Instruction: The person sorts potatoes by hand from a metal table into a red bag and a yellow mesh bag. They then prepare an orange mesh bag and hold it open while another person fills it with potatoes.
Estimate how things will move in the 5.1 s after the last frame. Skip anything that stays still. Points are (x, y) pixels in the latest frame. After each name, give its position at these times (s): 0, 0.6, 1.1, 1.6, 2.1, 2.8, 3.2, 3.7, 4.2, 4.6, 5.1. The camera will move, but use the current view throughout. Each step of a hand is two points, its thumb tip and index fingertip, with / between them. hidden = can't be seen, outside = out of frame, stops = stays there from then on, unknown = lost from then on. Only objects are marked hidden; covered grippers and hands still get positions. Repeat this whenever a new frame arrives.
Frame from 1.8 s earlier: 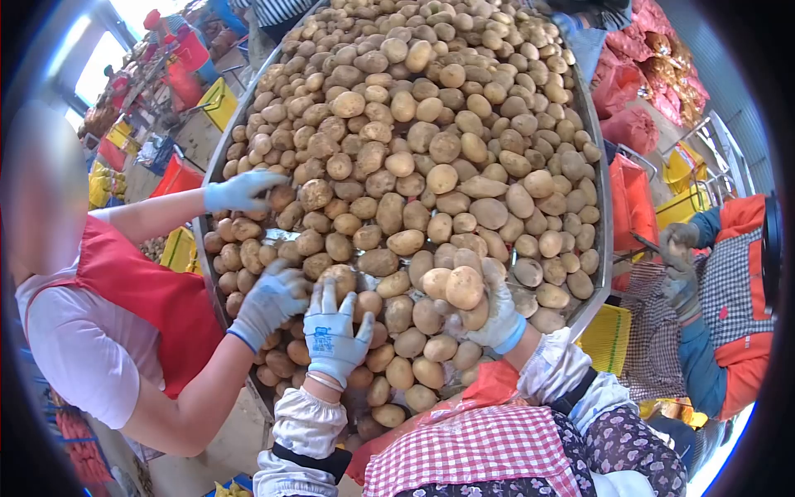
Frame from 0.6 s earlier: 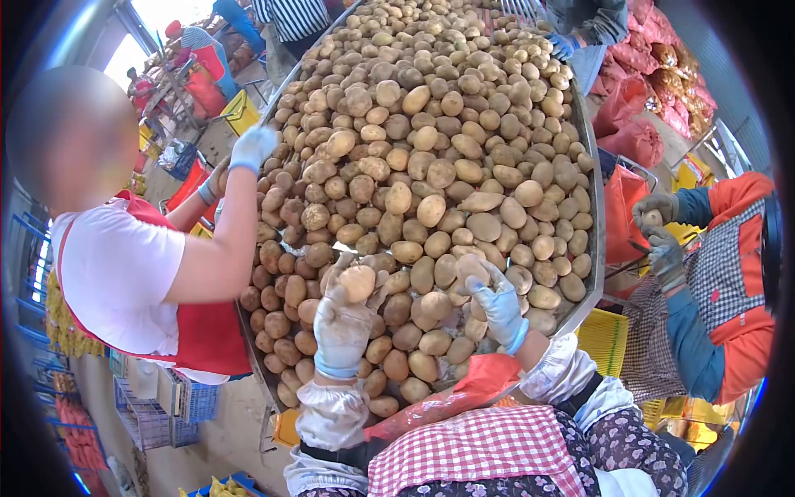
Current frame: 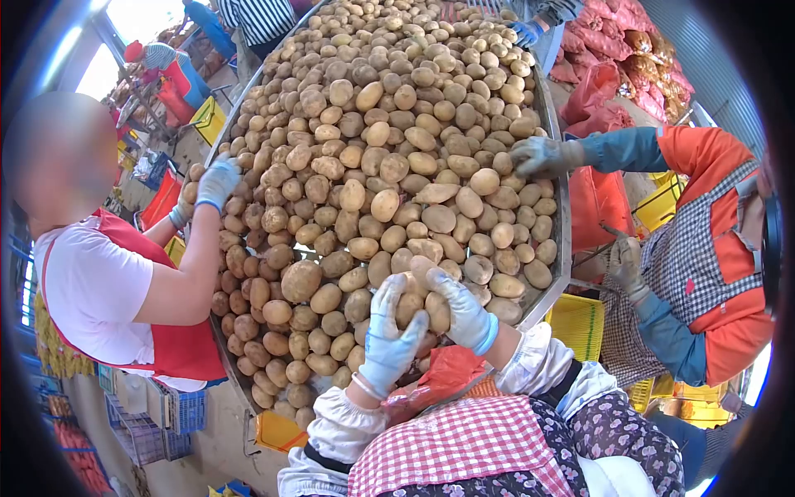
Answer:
handful of smooth potatoes: (424, 304) (570, 249) hidden hidden hidden hidden hidden hidden hidden hidden hidden
smooth oval potato: (409, 308) (560, 240) hidden hidden hidden hidden hidden hidden hidden hidden hidden
large rough potato: (302, 281) (302, 281) (302, 281) (302, 281) (302, 281) (302, 281) (303, 293) (336, 290) (364, 307) (353, 334) (342, 359)
left hand: (418, 316)/(397, 278) (344, 320)/(338, 313) (326, 309)/(321, 304) (412, 288)/(395, 258) (329, 376)/(295, 353) (305, 409)/(280, 394) (308, 409)/(297, 399) (321, 362)/(285, 337) (324, 385)/(293, 357) (324, 391)/(299, 375) (346, 400)/(308, 372)
right hand: (437, 269)/(412, 263) (596, 237)/(574, 228) (628, 228)/(624, 219) (434, 285)/(419, 271) (371, 359)/(342, 331) (354, 386)/(322, 373) (306, 313)/(275, 288) (320, 260)/(299, 287) (348, 278)/(323, 306) (333, 349)/(334, 324) (379, 382)/(372, 368)

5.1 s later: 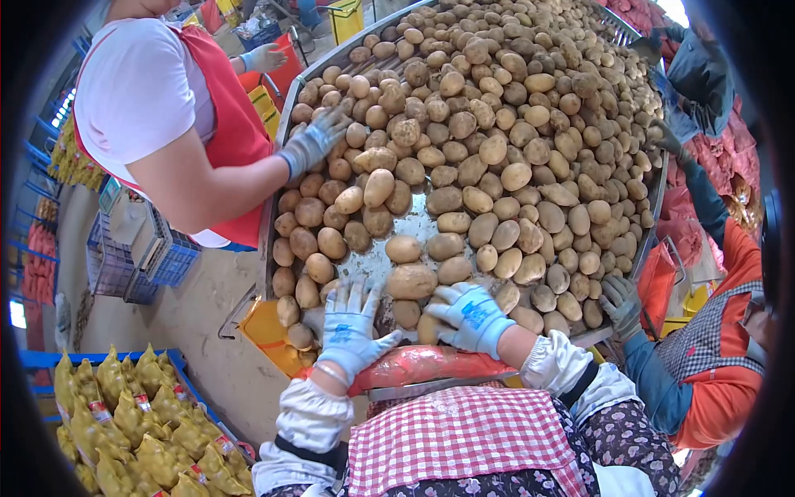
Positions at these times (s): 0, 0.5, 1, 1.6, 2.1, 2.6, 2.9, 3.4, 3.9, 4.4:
large rough potato: (411, 282) (411, 282) (411, 282) (411, 282) (408, 288) (380, 276) stops
left hand: (391, 329)/(371, 282) (340, 311)/(330, 280) (314, 336)/(298, 348) (370, 298)/(362, 274) (407, 281)/(403, 246) (364, 323)/(364, 292) (376, 257)/(366, 234) (373, 241)/(367, 218) (406, 223)/(396, 204) (370, 321)/(375, 289)
right hand: (436, 328)/(436, 310) (477, 306)/(479, 297) (444, 326)/(454, 320) (462, 317)/(473, 289) (479, 272)/(490, 251) (438, 279)/(447, 256) (410, 309)/(418, 277) (408, 309)/(402, 268) (456, 256)/(448, 240) (473, 247)/(465, 233)

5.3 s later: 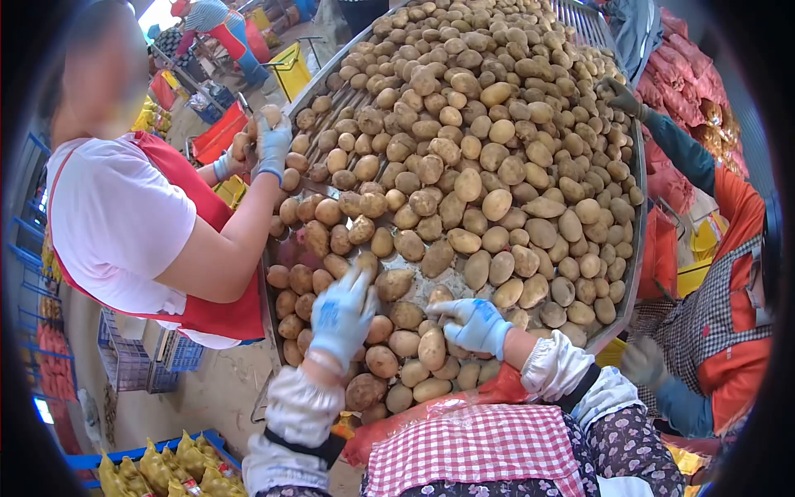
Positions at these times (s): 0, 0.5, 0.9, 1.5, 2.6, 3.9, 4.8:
handful of round potatoes: hidden (489, 316) (497, 302) (464, 313) (513, 288) (516, 291) (557, 338)
left hand: (376, 297)/(369, 275) (436, 271)/(431, 229) (399, 199)/(384, 185) (384, 349)/(372, 322) (400, 264)/(379, 226) (383, 247)/(368, 210) (372, 209)/(354, 186)
right hand: (446, 329)/(430, 314) (488, 275)/(456, 286) (497, 269)/(469, 269) (477, 277)/(437, 291) (549, 252)/(497, 256) (550, 263)/(508, 259) (596, 316)/(552, 306)

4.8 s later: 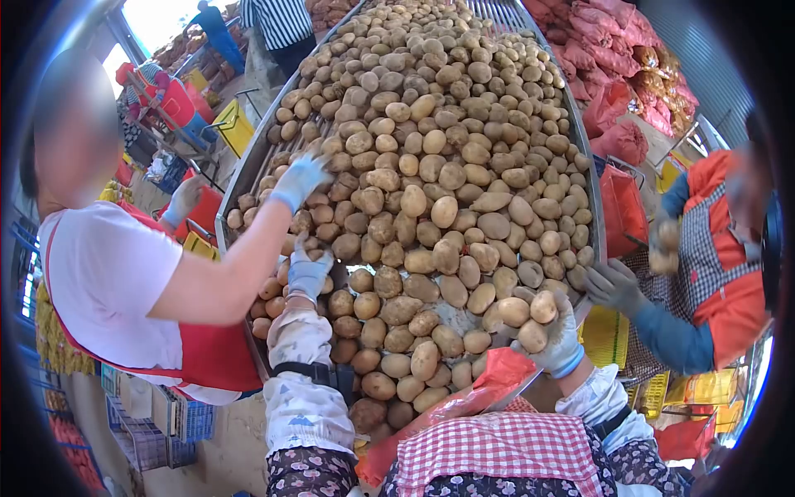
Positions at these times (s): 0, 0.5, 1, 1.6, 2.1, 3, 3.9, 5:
handful of round potatoes: (530, 318) (489, 320) (536, 324) (633, 246) hidden hidden hidden hidden
small round potato: hidden (409, 316) (521, 303) (635, 227) hidden hidden hidden hidden
knobbly dirty potato: hidden (377, 285) (517, 255) (447, 286) (548, 221) (588, 189) hidden hidden
left hand: (331, 246)/(310, 228) (348, 287)/(386, 265) (494, 258)/(511, 235) (417, 277)/(445, 266) (563, 239)/(536, 207) (430, 316)/(399, 292) (425, 311)/(397, 287) (376, 414)/(333, 391)
right hand: (563, 287)/(517, 290) (512, 281)/(466, 296) (549, 290)/(513, 300) (654, 238)/(630, 225) (596, 208)/(566, 205) (591, 167)/(583, 167) (621, 133)/(607, 133) (417, 388)/(378, 359)

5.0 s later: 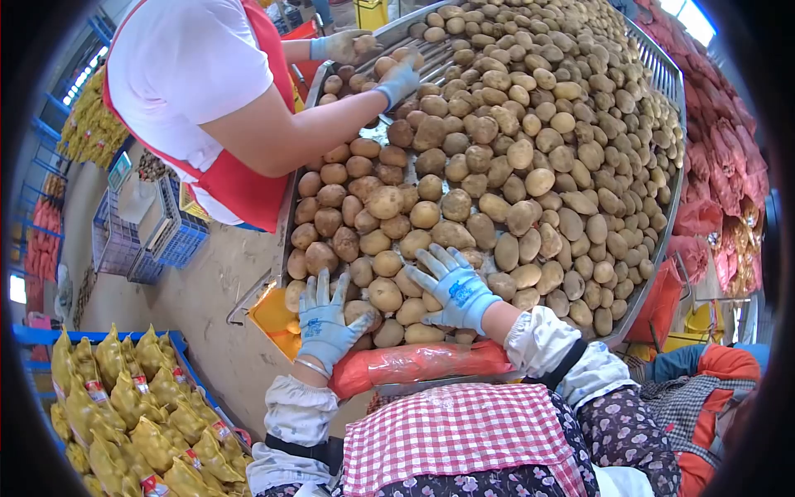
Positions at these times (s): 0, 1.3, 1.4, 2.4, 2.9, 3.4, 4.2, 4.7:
left hand: (369, 320)/(344, 274) (337, 327)/(338, 299) (331, 333)/(330, 315) (380, 328)/(379, 287) (388, 296)/(385, 250) (484, 354)/(496, 308) (489, 370)/(498, 330) (489, 370)/(493, 330)
right hand: (424, 317)/(409, 267) (394, 322)/(377, 289) (385, 333)/(364, 306) (478, 306)/(480, 282) (532, 336)/(540, 316) (613, 385)/(590, 388) (492, 368)/(503, 349) (478, 365)/(482, 354)

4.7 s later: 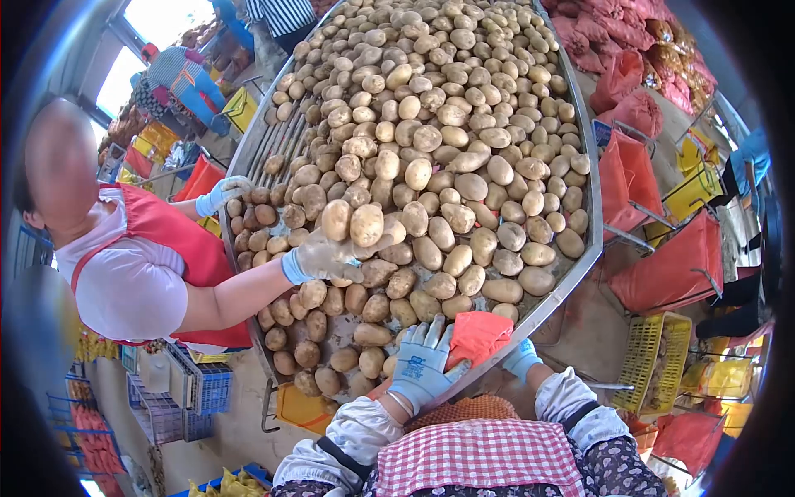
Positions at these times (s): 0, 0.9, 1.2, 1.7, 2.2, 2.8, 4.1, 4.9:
yellow mesh bag: hidden hidden hidden (520, 339) (561, 326) (588, 331) (615, 316) (629, 350)
left hand: (468, 364)/(451, 327) (468, 364)/(449, 325) (467, 365)/(448, 327) (468, 360)/(464, 335) (531, 331)/(534, 323) (610, 364)/(609, 349) (608, 342)/(603, 333) (625, 332)/(621, 326)
right hand: (491, 355)/(491, 343) (493, 341)/(489, 336) (496, 337)/(492, 334) (534, 313)/(524, 317) (595, 311)/(584, 316) (617, 334)/(615, 326) (629, 313)/(622, 318) (640, 329)/(650, 295)

